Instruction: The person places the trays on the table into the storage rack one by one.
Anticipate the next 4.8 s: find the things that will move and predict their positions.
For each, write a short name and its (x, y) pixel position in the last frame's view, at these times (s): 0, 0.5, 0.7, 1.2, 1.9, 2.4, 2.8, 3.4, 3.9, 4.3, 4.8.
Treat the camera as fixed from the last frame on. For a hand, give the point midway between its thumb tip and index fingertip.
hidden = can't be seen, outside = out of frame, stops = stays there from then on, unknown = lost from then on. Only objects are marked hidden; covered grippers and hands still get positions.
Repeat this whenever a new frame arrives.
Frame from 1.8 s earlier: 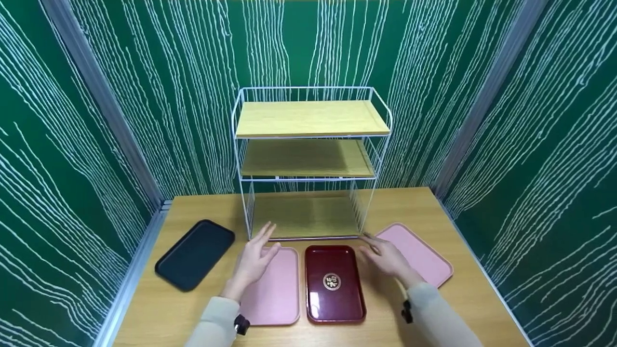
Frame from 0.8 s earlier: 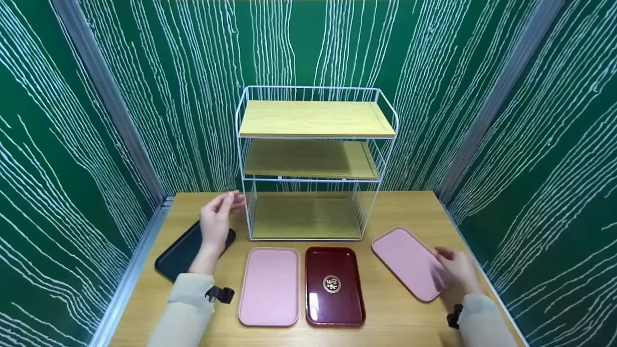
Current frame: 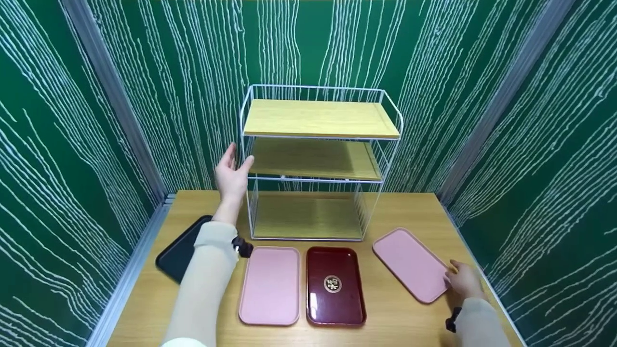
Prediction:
pink rectangular tray: (412, 265) (412, 266) (411, 265) (410, 266) (409, 267) (409, 268) (410, 268) (411, 270) (412, 267) (415, 263) (419, 247)
right hand: (461, 264) (459, 269) (459, 270) (458, 275) (456, 277) (454, 282) (458, 281) (461, 284) (461, 285) (462, 283) (462, 274)

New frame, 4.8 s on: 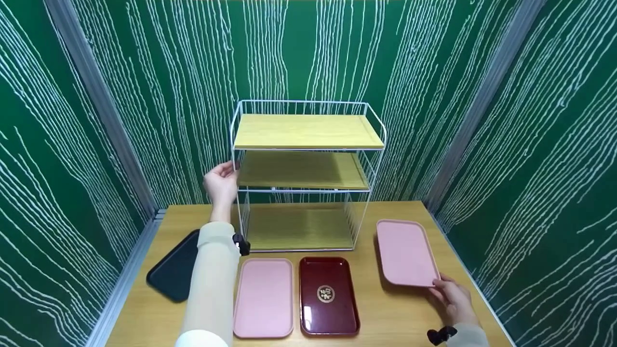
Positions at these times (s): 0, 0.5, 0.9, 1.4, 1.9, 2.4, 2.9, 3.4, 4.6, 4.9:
pink rectangular tray: (407, 253) (411, 233) (414, 211) (419, 186) (418, 168) (419, 157) (409, 151) (390, 150) (343, 142) (342, 141)
right hand: (450, 278) (448, 260) (448, 241) (449, 217) (448, 202) (446, 194) (437, 192) (423, 190) (385, 171) (385, 165)

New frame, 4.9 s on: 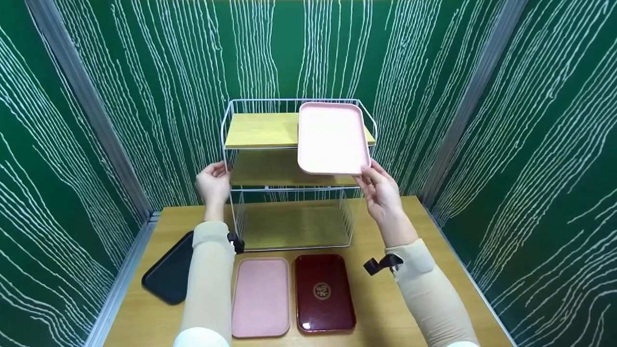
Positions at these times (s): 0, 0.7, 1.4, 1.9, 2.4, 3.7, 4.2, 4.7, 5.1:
pink rectangular tray: (333, 138) (334, 140) (332, 138) (332, 135) (330, 133) (327, 128) stops
right hand: (376, 160) (381, 154) (375, 155) (376, 150) (375, 148) (369, 143) stops

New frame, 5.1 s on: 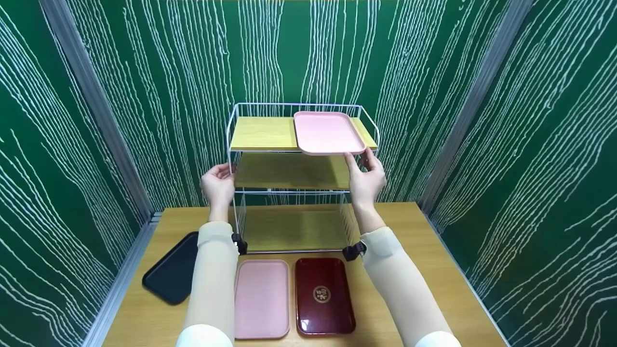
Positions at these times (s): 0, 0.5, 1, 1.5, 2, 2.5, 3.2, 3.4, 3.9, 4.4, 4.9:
right hand: (369, 147) (367, 160) (365, 186) (364, 210) (358, 244) (358, 265) (364, 285) (365, 288) (362, 293) (360, 297) (359, 299)

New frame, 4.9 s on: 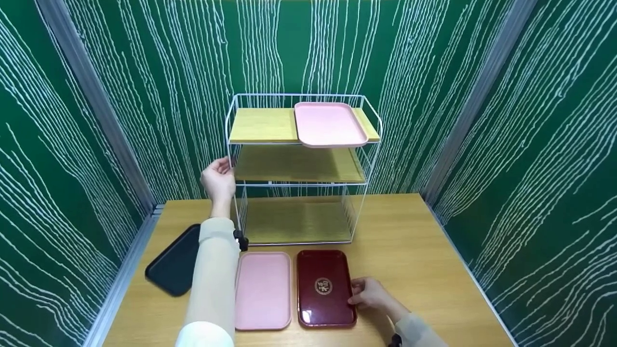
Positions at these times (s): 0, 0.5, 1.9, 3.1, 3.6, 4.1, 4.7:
dark red tray with gold emblem: (326, 287) (325, 287) (325, 287) (325, 283) (325, 271) (326, 256) (328, 236)
right hand: (362, 291) (363, 291) (365, 293) (364, 289) (365, 278) (367, 262) (370, 243)

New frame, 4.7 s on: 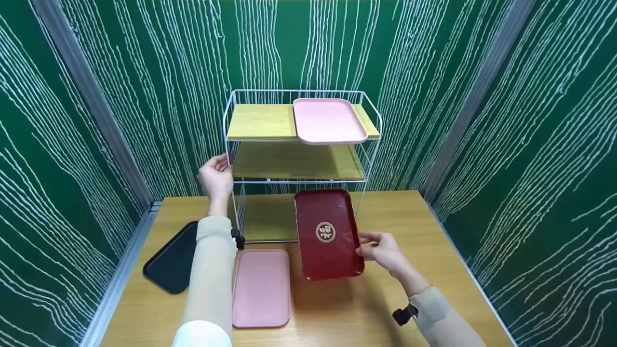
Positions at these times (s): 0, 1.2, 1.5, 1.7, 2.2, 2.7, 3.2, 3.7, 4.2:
dark red tray with gold emblem: (327, 233) (334, 183) (331, 178) (331, 176) (328, 175) stops
right hand: (369, 240) (373, 196) (371, 191) (371, 189) (369, 184) (370, 181) (370, 177) (372, 188) (366, 200)

